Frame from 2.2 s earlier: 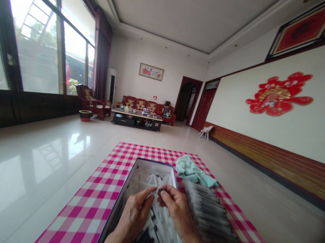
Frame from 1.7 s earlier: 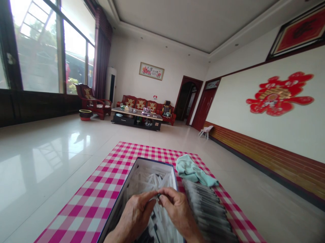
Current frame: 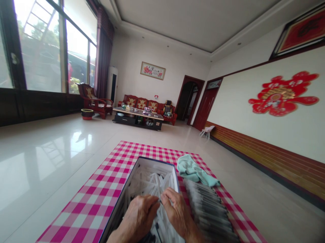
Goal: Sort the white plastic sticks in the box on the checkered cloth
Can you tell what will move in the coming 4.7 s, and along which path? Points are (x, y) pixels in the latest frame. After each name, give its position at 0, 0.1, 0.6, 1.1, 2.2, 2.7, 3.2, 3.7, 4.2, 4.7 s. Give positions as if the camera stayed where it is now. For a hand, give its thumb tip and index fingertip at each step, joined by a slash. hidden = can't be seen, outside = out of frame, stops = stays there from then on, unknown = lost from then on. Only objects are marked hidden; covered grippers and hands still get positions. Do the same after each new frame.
translucent white pen barrel: (158, 201) (158, 201) (158, 201) (153, 182) (145, 182) (149, 186) (151, 188) (155, 193) (158, 200) (159, 199)
clear pen cap: hidden hidden hidden hidden hidden hidden hidden (167, 187) (164, 196) (165, 193)
left hand: (156, 202)/(156, 212) (156, 202)/(157, 213) (156, 201)/(157, 212) (152, 189)/(151, 198) (148, 188)/(148, 182) (151, 190)/(153, 190) (152, 191)/(154, 190) (156, 197)/(158, 193) (158, 203)/(161, 207) (160, 201)/(162, 214)

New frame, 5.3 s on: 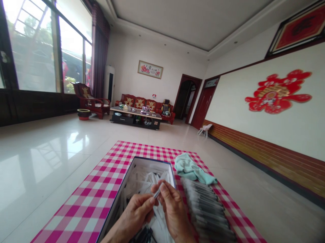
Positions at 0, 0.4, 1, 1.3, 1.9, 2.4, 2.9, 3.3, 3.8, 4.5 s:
translucent white pen barrel: (155, 195) (155, 194) (153, 189) (159, 187) (207, 203) hidden hidden hidden hidden hidden
translucent white pen barrel: hidden hidden hidden hidden hidden hidden hidden (155, 183) (147, 182) (136, 180)
clear pen cap: (159, 189) (159, 189) (157, 183) (163, 180) hidden hidden hidden hidden hidden hidden
left hand: (158, 196)/(158, 211) (155, 199)/(159, 204) (153, 195)/(158, 195) (156, 196)/(159, 189) (148, 199)/(152, 197) (148, 195)/(149, 204) (144, 195)/(145, 203) (145, 193)/(147, 200) (140, 177)/(143, 181) (140, 178)/(140, 178)
right hand: (163, 187)/(157, 183) (164, 186)/(157, 183) (159, 188)/(155, 180) (161, 183)/(158, 178) (206, 206)/(199, 207) (202, 204)/(192, 201) (164, 187)/(156, 185) (160, 182)/(155, 185) (161, 187)/(159, 185) (164, 232)/(159, 230)

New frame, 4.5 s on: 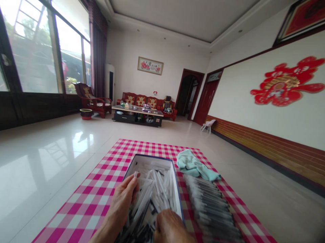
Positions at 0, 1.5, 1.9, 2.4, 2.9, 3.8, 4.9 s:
translucent white pen barrel: (136, 178) (154, 196) (153, 197) (151, 194) (147, 189) (151, 193) (154, 195)
thin pen refill: hidden (170, 184) (163, 190) hidden hidden hidden hidden
left hand: (140, 176)/(141, 175) (160, 198)/(163, 199) (158, 195)/(160, 207) (156, 193)/(157, 189) (153, 189)/(155, 185) (155, 192)/(157, 195) (155, 197)/(159, 195)
right hand: (166, 230)/(160, 227) (166, 187)/(164, 187) (173, 181)/(171, 178) (158, 191)/(155, 190) (157, 236)/(150, 225) (157, 194)/(156, 193) (161, 193)/(159, 192)

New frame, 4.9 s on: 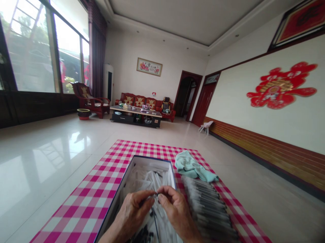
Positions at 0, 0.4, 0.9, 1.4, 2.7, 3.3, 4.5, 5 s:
translucent white pen barrel: (152, 196) (152, 199) (154, 200) (155, 201) (156, 201) (155, 202) (144, 181) (143, 186)
left hand: (153, 198)/(157, 197) (152, 199)/(156, 203) (154, 201)/(153, 212) (153, 202)/(153, 213) (155, 203)/(153, 216) (156, 203)/(155, 216) (144, 185)/(147, 185) (142, 188)/(146, 181)
right hand: (159, 195)/(157, 193) (159, 197)/(155, 195) (159, 197)/(157, 200) (161, 195)/(159, 202) (159, 196)/(161, 209) (157, 194)/(162, 212) (161, 211)/(155, 213) unknown

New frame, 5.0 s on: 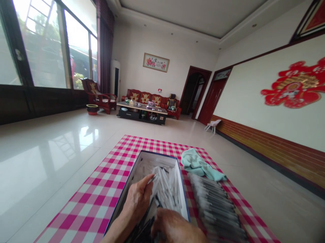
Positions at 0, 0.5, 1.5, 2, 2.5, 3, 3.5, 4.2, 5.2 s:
translucent white pen barrel: (151, 180) (152, 179) (161, 188) (160, 190) (162, 191) (162, 190) (162, 189) (164, 188) (213, 196)
left hand: (151, 182)/(154, 176) (151, 182)/(155, 177) (160, 191)/(166, 190) (160, 192)/(164, 196) (164, 192)/(163, 205) (163, 193)/(167, 191) (163, 192)/(170, 180) (164, 191)/(169, 193) (156, 187)/(159, 180)

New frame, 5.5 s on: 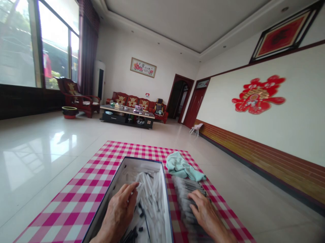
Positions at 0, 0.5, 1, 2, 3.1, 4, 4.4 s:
left hand: (136, 191)/(140, 185) (133, 189)/(136, 186) (133, 192)/(137, 189) (135, 197)/(140, 195) (135, 190)/(137, 194) (140, 187)/(143, 192) (136, 183)/(138, 188)
right hand: (193, 204)/(186, 199) (177, 199)/(171, 195) (146, 209)/(145, 205) (146, 209)/(143, 204) (146, 213)/(144, 210) (148, 196)/(144, 190) (149, 196)/(146, 192)

